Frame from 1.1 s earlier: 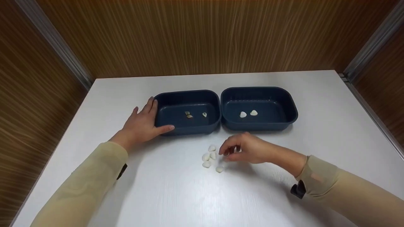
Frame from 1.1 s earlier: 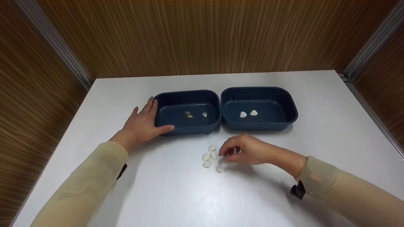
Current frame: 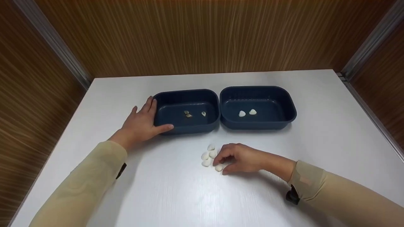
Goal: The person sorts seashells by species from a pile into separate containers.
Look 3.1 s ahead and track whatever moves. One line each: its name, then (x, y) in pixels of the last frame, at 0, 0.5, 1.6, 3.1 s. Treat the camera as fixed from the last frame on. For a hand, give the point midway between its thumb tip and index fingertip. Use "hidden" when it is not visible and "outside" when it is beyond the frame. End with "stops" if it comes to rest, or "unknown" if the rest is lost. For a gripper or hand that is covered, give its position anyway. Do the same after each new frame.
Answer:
white clam shell: (219, 168) (219, 168) (222, 168) (236, 131)
right hand: (222, 168) (222, 169) (225, 169) (240, 133)

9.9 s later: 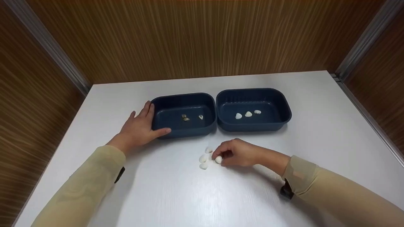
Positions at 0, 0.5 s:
white clam shell: (218, 160) (229, 147)
right hand: (222, 160) (231, 148)

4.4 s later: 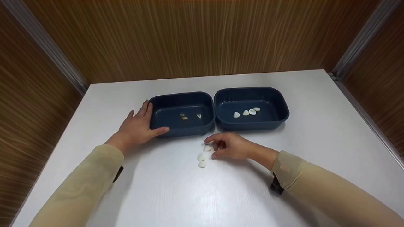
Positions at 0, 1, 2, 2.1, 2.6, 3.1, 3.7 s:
white clam shell: (207, 148) (208, 151) (209, 152) (209, 153) (211, 153) (219, 140) (247, 108)
right hand: (212, 149) (213, 152) (214, 152) (215, 153) (216, 153) (224, 139) (252, 108)

